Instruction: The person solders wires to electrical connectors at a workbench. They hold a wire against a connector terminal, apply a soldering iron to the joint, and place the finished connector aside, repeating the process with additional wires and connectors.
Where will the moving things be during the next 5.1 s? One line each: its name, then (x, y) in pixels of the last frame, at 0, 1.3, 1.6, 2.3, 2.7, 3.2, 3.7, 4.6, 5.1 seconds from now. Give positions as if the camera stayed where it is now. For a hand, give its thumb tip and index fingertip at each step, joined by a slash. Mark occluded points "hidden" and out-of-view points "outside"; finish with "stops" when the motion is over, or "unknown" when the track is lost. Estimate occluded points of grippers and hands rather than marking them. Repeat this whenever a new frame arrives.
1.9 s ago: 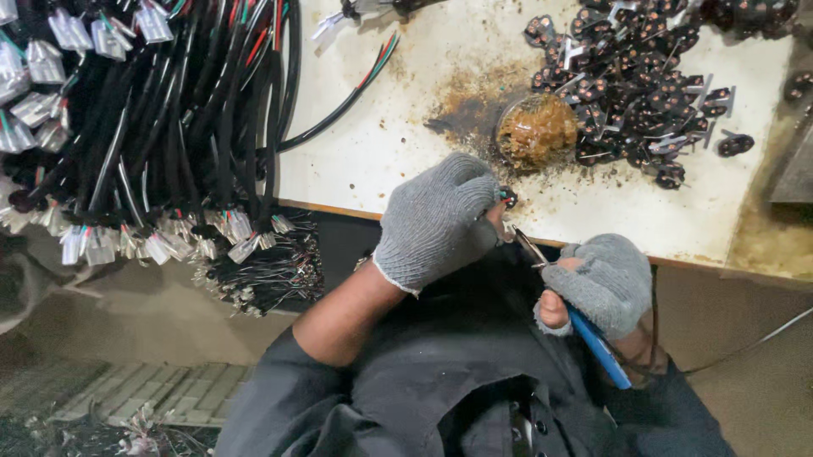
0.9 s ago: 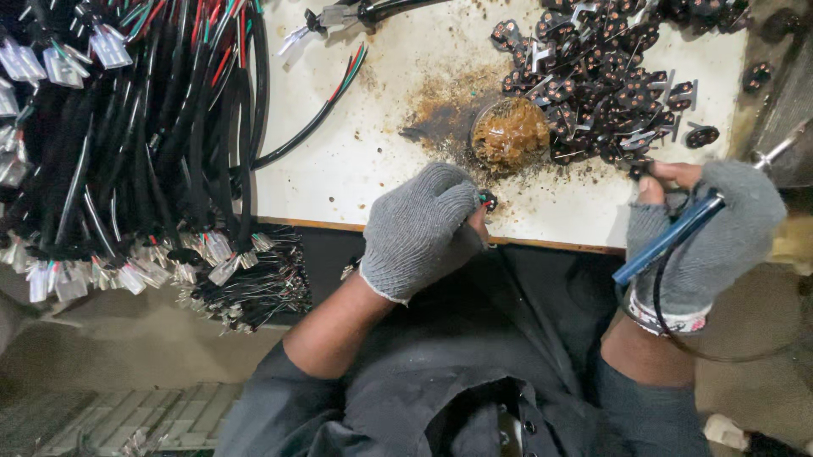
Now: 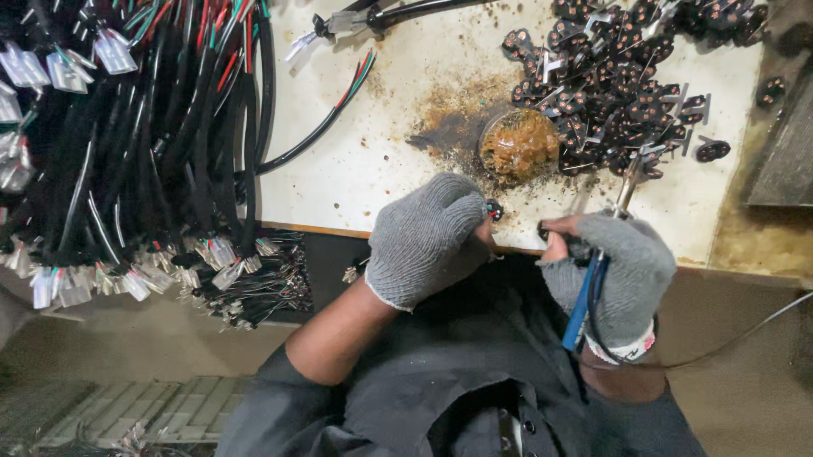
blue-handled soldering iron: (600, 260) (576, 262) (570, 263) (563, 238) (554, 239) (556, 236) (597, 265) (596, 301) (600, 276)
black cable with round connector attached: (486, 212) (490, 219) (495, 226) outside hidden hidden hidden hidden hidden
black cable with red and green wires: (290, 155) (290, 155) (290, 155) (290, 155) (326, 114) (137, 181) (407, 244) (490, 246) (472, 235)
round black connector with copper terminals: (546, 230) (533, 226) (530, 222) (524, 214) (498, 207) (500, 209) (510, 220) stops
left hand: (488, 219)/(476, 217) (490, 242)/(473, 227) (499, 245)/(486, 231) outside (332, 129)/(319, 114) (70, 177)/(92, 169) (418, 259)/(407, 243) (483, 269)/(479, 249) (481, 252)/(480, 227)
right hand: (552, 238)/(559, 231) (508, 240)/(527, 203) (536, 231)/(516, 208) (545, 227)/(530, 203) (533, 231)/(522, 221) (515, 223)/(522, 209) (524, 261)/(586, 235) (515, 278)/(526, 260) (519, 263)/(539, 264)

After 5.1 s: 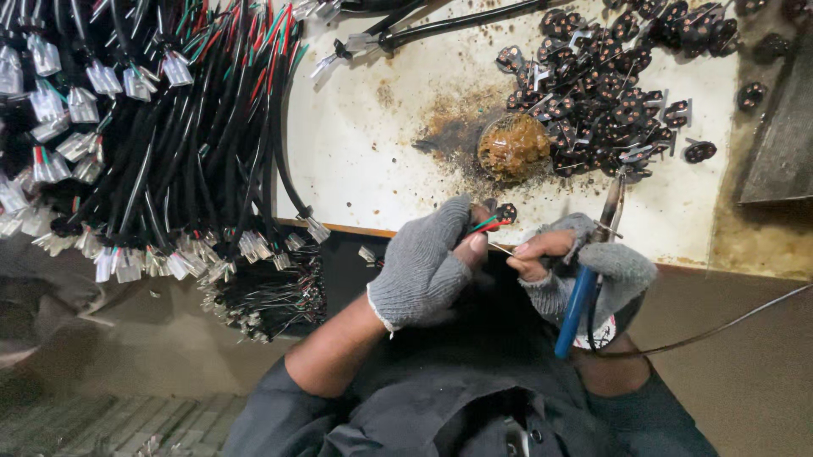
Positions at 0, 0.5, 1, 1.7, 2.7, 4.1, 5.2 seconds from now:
blue-handled soldering iron: (591, 267) (588, 267) (590, 271) (586, 260) (594, 262) (566, 241) (579, 291)
black cable with red and green wires: (473, 232) (489, 239) (473, 254) (490, 253) (476, 251) (434, 142) (481, 232)
left hand: (479, 245)/(478, 223) (477, 246)/(493, 223) (490, 265)/(497, 231) (497, 256)/(497, 249) (503, 263)/(489, 253) (475, 148)/(456, 146) (484, 247)/(482, 219)
right hand: (515, 256)/(533, 256) (531, 253)/(550, 259) (520, 249)/(527, 252) (504, 260)/(518, 243) (518, 254)/(581, 243) (514, 227)/(538, 209) (549, 293)/(556, 261)

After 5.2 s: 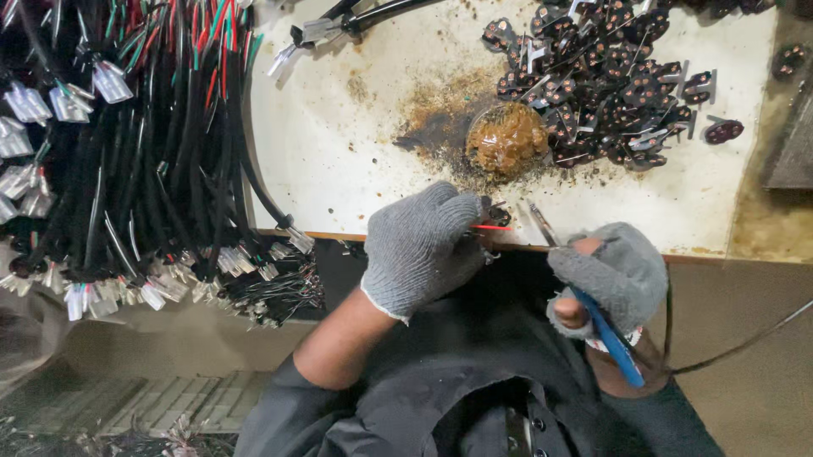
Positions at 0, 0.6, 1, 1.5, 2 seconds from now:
blue-handled soldering iron: (583, 296) (563, 307) (569, 310) (580, 310) (564, 314)
right hand: (550, 301)/(558, 261) (534, 286)/(530, 272) (541, 287)/(532, 266) (546, 290)/(546, 269) (532, 290)/(526, 276)

